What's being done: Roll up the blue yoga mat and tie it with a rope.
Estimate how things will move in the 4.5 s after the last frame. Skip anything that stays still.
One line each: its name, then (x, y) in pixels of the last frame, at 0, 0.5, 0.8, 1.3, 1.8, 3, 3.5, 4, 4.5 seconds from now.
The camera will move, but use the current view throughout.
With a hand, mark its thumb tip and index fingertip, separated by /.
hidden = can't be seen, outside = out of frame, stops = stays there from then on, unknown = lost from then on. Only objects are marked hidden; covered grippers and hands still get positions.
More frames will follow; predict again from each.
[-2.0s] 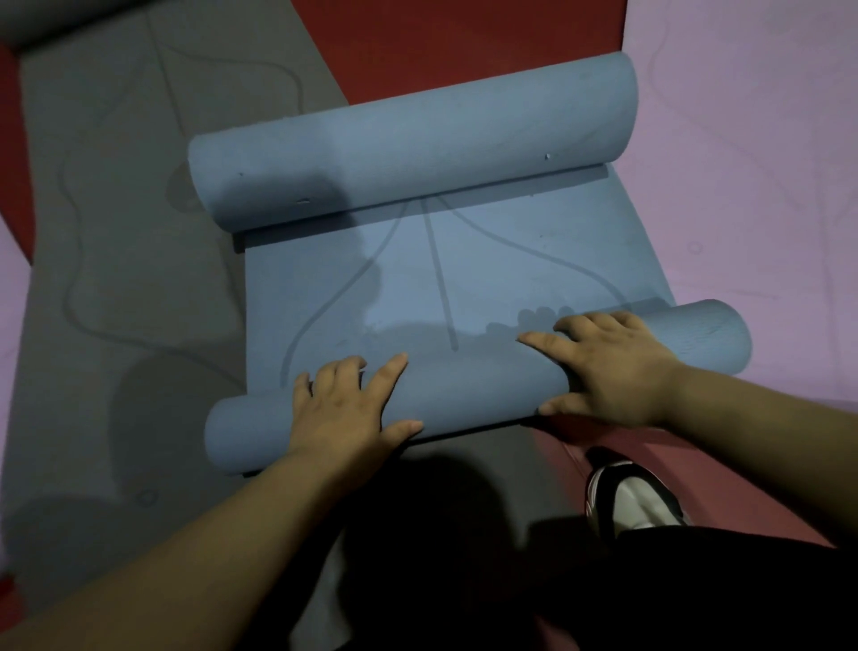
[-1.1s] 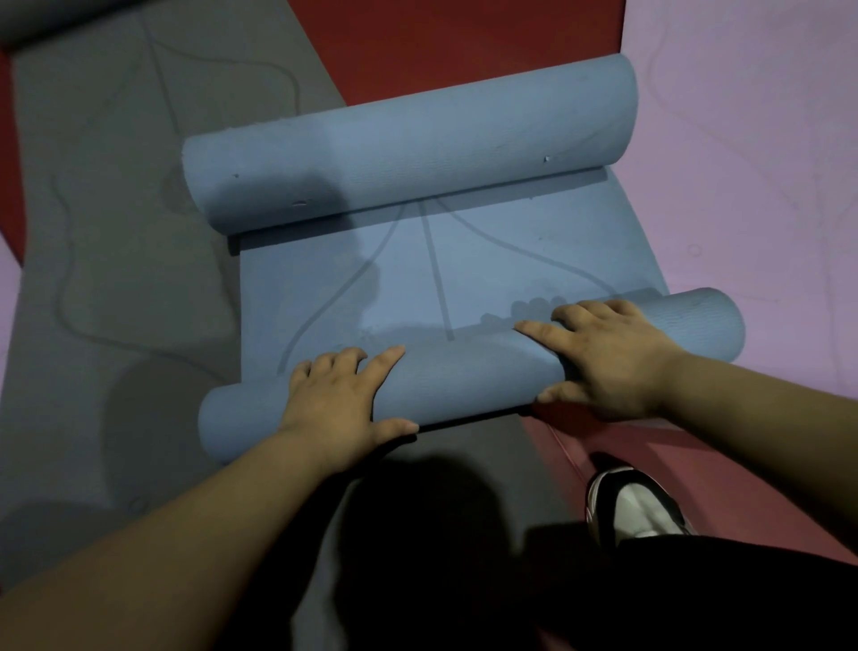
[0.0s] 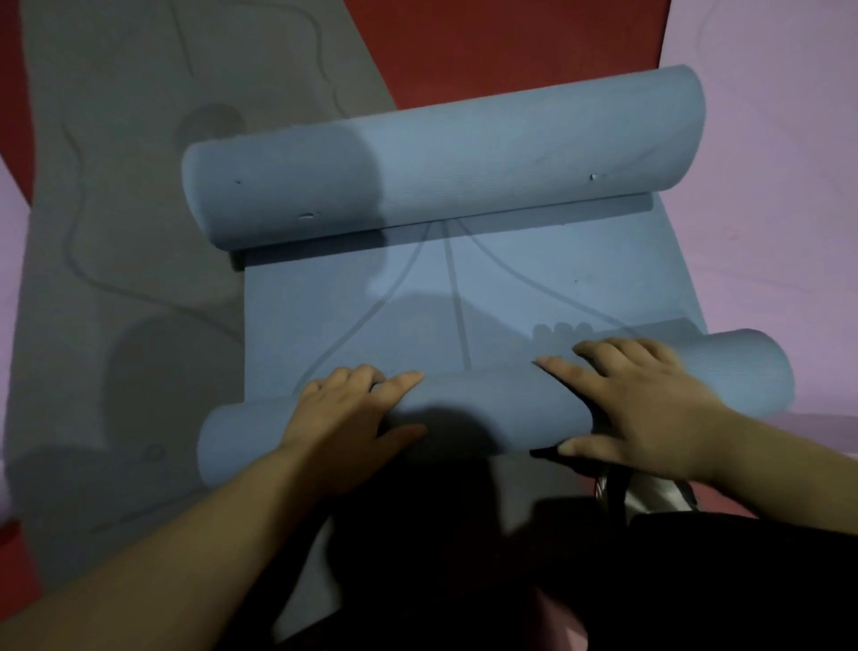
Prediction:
blue yoga mat: (472, 322) (472, 316) (471, 307) (470, 302) (469, 293) (466, 273) (480, 337) (465, 376) (466, 359)
left hand: (418, 427)/(412, 367) (425, 426)/(404, 349) (424, 405)/(405, 334) (425, 405)/(402, 332) (429, 407)/(404, 333) (434, 379)/(411, 288) (425, 428)/(415, 342) (422, 465)/(415, 387) (421, 444)/(388, 348)
right hand: (559, 437)/(546, 359) (554, 409)/(538, 331) (546, 409)/(542, 334) (545, 392)/(535, 317) (542, 381)/(533, 302) (548, 360)/(540, 276) (558, 437)/(536, 345) (553, 444)/(522, 357) (536, 369)/(532, 307)

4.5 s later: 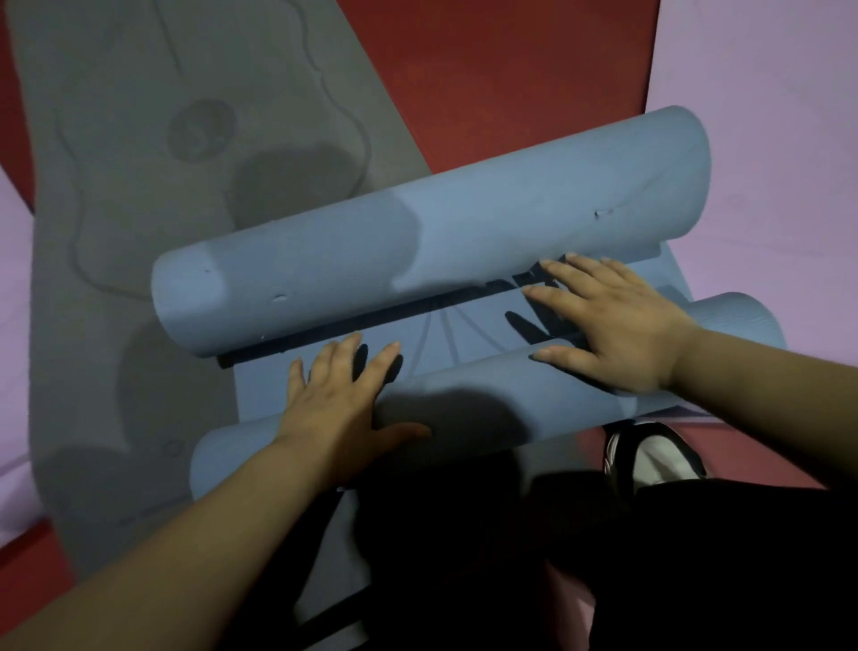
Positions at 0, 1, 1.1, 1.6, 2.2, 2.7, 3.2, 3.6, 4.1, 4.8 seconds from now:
blue yoga mat: (466, 342) (460, 307) (460, 306) (458, 294) (454, 283) (451, 275) (483, 363) (475, 367) (471, 349) (462, 318)
left hand: (426, 428)/(389, 335) (413, 353)/(372, 291) (411, 342)/(371, 282) (418, 365)/(381, 300) (424, 365)/(388, 292) (420, 365)/(388, 278) (429, 466)/(406, 373) (431, 458)/(405, 354) (426, 419)/(391, 309) (405, 335)/(363, 274)
right hand: (537, 349)/(532, 286) (516, 312)/(517, 262) (519, 321)/(523, 278) (512, 299)/(508, 245) (509, 304)/(509, 252) (525, 346)/(499, 251) (557, 440)/(516, 345) (529, 395)/(513, 319) (519, 345)/(512, 266) (503, 315)/(503, 246)

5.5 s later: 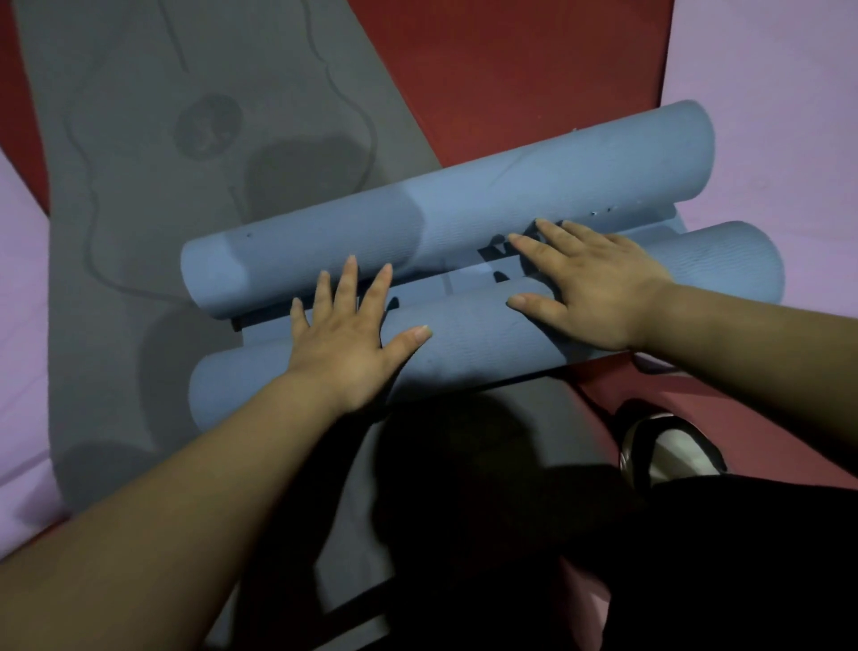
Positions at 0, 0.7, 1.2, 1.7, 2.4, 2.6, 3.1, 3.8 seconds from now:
blue yoga mat: (472, 295) (466, 284) (462, 270) (463, 273) (487, 373) (479, 357) (475, 339) (472, 317)
left hand: (425, 327)/(385, 265) (425, 316)/(385, 258) (427, 316)/(386, 244) (424, 362)/(396, 263) (438, 449)/(411, 348) (437, 395)/(390, 305) (431, 370)/(391, 296) (443, 381)/(407, 298)
right hand: (513, 291)/(515, 227) (509, 273)/(516, 215) (516, 305)/(518, 231) (542, 343)/(510, 237) (535, 398)/(526, 321) (525, 366)/(525, 269) (517, 308)/(522, 226) (519, 270)/(531, 201)

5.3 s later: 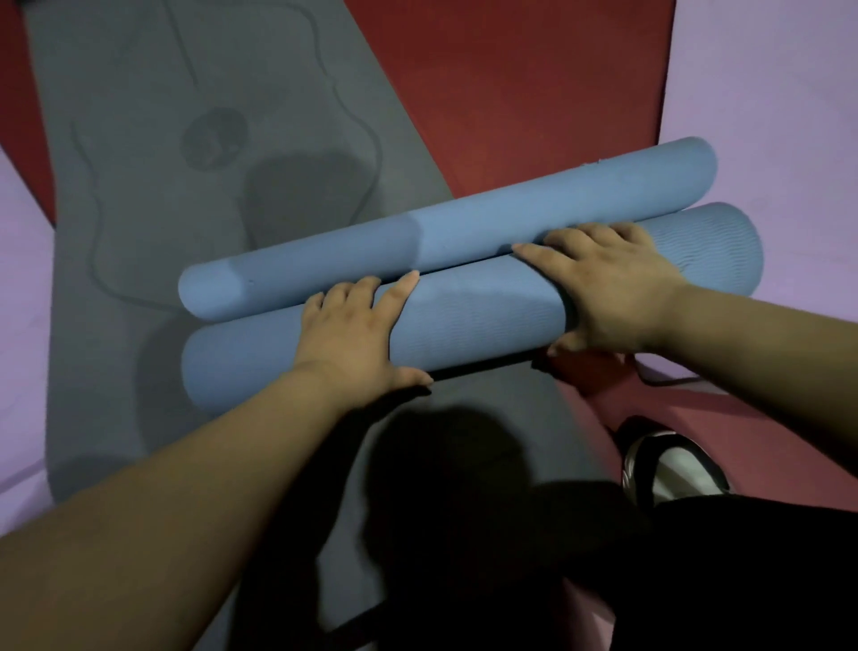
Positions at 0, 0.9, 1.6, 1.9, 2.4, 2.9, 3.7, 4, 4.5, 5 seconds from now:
blue yoga mat: (469, 293) (483, 384) (479, 359) (476, 346) (471, 332) (465, 315) (475, 380) (483, 421) (467, 419) (444, 431)
left hand: (435, 376)/(408, 268) (428, 435)/(404, 332) (421, 390)/(389, 319) (430, 366)/(394, 287) (438, 405)/(398, 304) (425, 382)/(400, 278) (439, 390)/(401, 332) (453, 470)/(401, 382) (276, 437)/(231, 405) (251, 442)/(206, 391)
right hand: (553, 360)/(523, 247) (535, 362)/(522, 283) (522, 308)/(526, 246) (529, 346)/(530, 276) (526, 354)/(530, 269) (535, 357)/(509, 246) (537, 422)/(506, 285) (540, 472)/(499, 335) (383, 466)/(381, 371) (352, 492)/(338, 363)

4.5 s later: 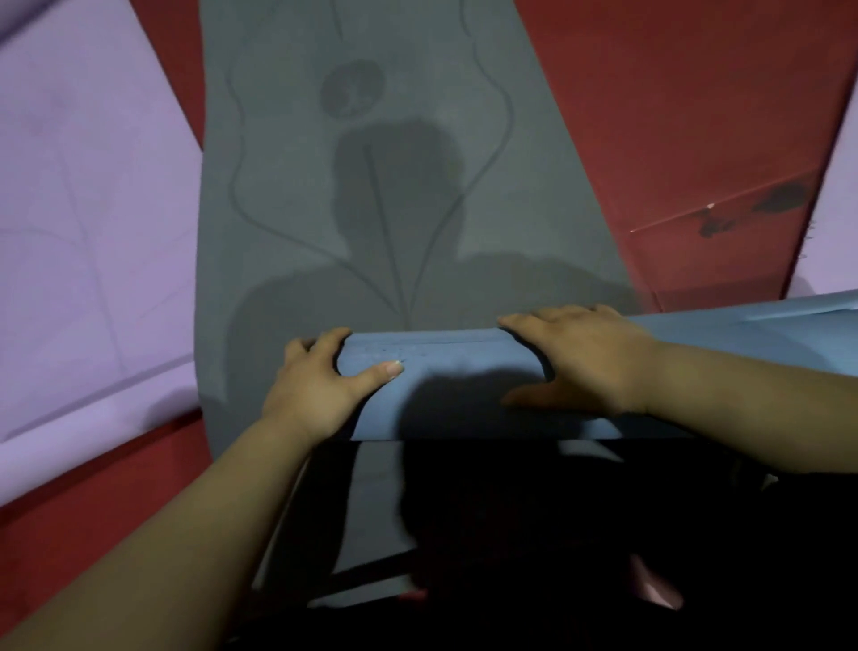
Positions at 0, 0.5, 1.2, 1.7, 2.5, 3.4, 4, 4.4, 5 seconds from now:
blue yoga mat: (583, 378) (570, 382) hidden hidden hidden hidden outside outside outside
left hand: (398, 361)/(352, 330) (392, 356)/(340, 310) unknown
right hand: (504, 403)/(499, 321) (479, 418)/(464, 304) unknown

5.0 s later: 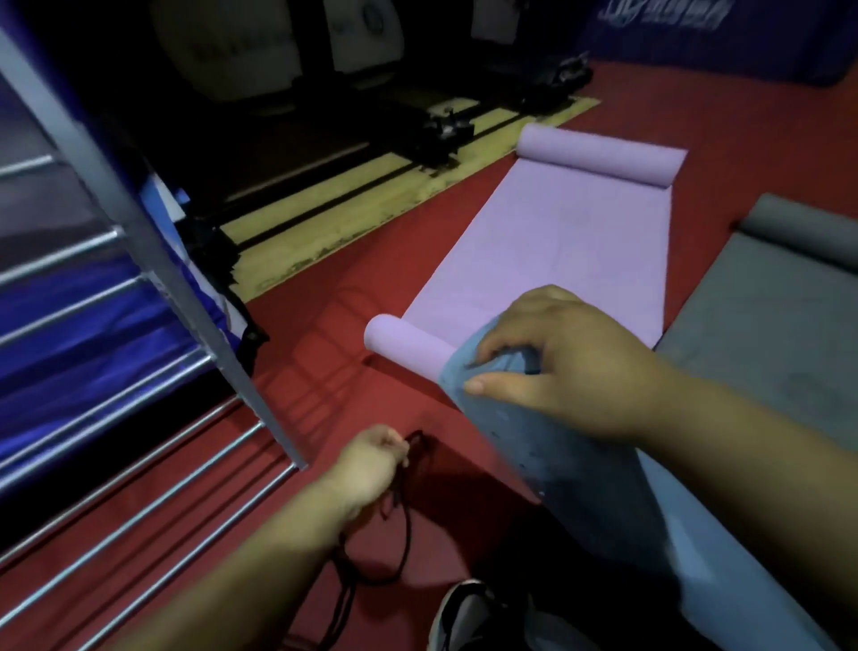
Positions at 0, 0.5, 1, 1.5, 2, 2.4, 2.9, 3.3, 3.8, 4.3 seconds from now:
blue yoga mat: (617, 503) outside outside outside outside outside outside outside outside outside
black rope: (378, 530) outside hidden hidden hidden hidden outside outside outside outside
left hand: (399, 456)/(402, 466) outside unknown

